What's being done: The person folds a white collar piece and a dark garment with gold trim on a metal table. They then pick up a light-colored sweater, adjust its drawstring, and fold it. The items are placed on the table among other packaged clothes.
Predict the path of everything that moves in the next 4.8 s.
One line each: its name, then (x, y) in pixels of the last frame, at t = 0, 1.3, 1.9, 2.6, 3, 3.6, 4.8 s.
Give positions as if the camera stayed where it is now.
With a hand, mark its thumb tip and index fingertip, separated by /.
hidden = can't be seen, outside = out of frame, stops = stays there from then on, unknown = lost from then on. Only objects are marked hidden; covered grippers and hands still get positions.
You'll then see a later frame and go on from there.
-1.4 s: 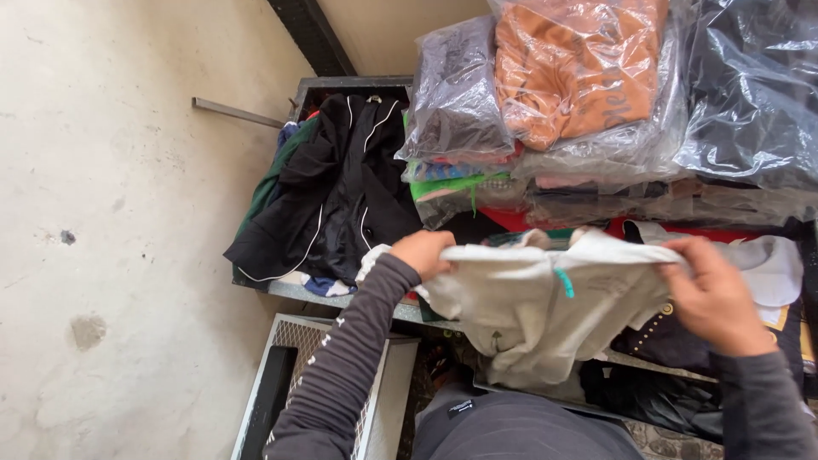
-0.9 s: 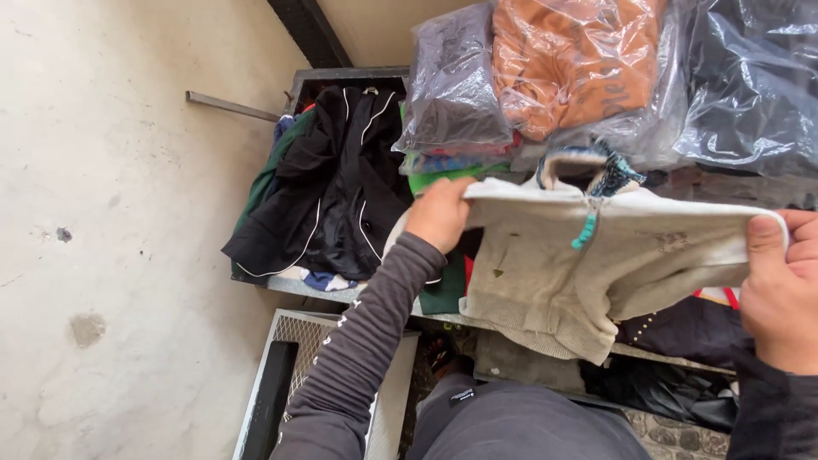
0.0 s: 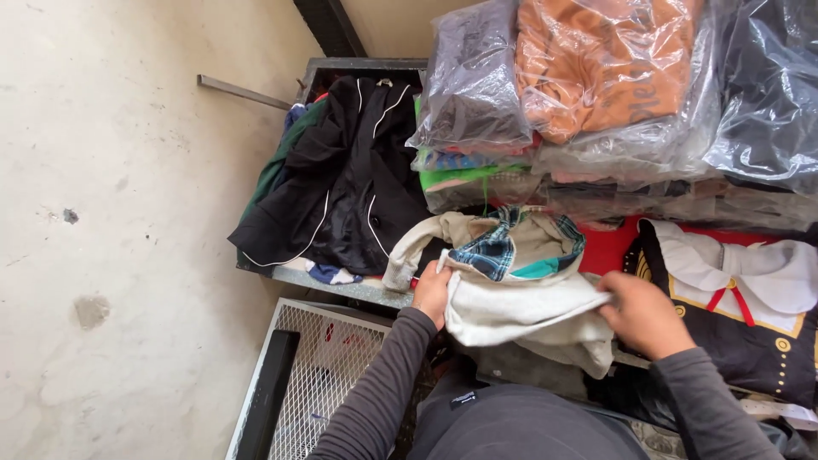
light gray hooded zip sweater: (524, 291) (541, 273) (541, 276) (535, 277) (535, 288) stops
left hand: (446, 266)/(454, 269) (411, 253)/(380, 231) (456, 293)/(463, 285) (419, 297)/(401, 290) (396, 301)/(402, 305) (439, 317)/(435, 312) (425, 265)/(415, 268)
right hand: (602, 309)/(600, 294) (649, 268)/(653, 232) (599, 325)/(583, 316) (583, 340)/(603, 315) (627, 352)/(623, 332) (630, 363)/(640, 358) (509, 344)/(499, 322)

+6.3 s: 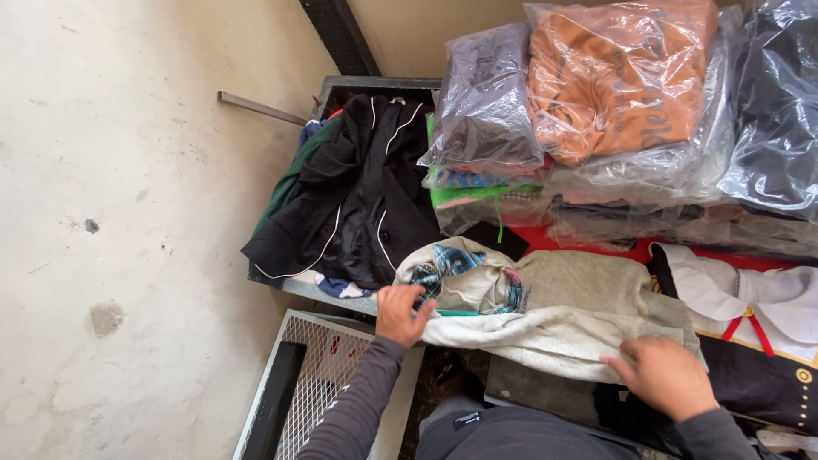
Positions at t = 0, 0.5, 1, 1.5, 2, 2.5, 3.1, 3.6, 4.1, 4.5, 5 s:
left hand: (433, 304)/(424, 294) (436, 251)/(439, 234) (418, 213)/(421, 210) (493, 312)/(505, 319) (471, 259)/(478, 257) (445, 256)/(456, 237) (478, 294)/(478, 286) (471, 284)/(451, 275) (458, 293)/(469, 279) (482, 289)/(485, 268) (517, 323)/(515, 281)
right hand: (603, 360)/(630, 367) (584, 271)/(584, 257) (599, 329)/(598, 312) (630, 316)/(619, 292) (647, 309)/(638, 295) (613, 330)/(606, 312) (498, 324)/(501, 335) (521, 336)/(530, 307) (587, 364)/(563, 352) (617, 334)/(627, 308) (624, 315)/(686, 327)

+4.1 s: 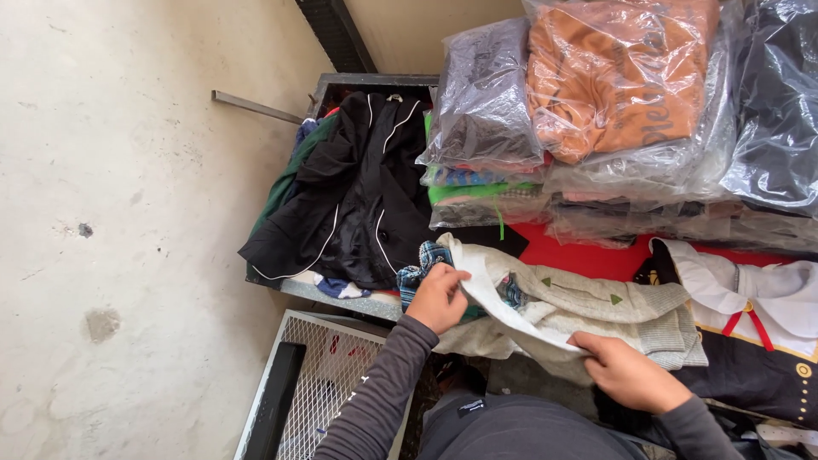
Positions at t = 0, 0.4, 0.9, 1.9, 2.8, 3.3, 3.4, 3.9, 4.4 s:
light gray hooded zip sweater: (552, 313) (547, 312) (551, 307) (596, 305) (559, 300) (570, 308) (567, 299) stops
left hand: (460, 291)/(471, 277) (484, 286)/(487, 265) (519, 320)/(517, 278) (526, 272)/(538, 261) (532, 283)/(533, 248) (492, 209)/(526, 238) (486, 212)/(518, 235) (516, 253)/(502, 234) (508, 293)/(496, 277)
right hand: (591, 360)/(565, 349) (620, 330)/(630, 304) (627, 311)/(689, 322) (672, 296)/(687, 267) (548, 355)/(533, 338) (631, 293)/(617, 289) (620, 285)/(610, 286) (619, 287)/(649, 273) (606, 309)/(634, 299)

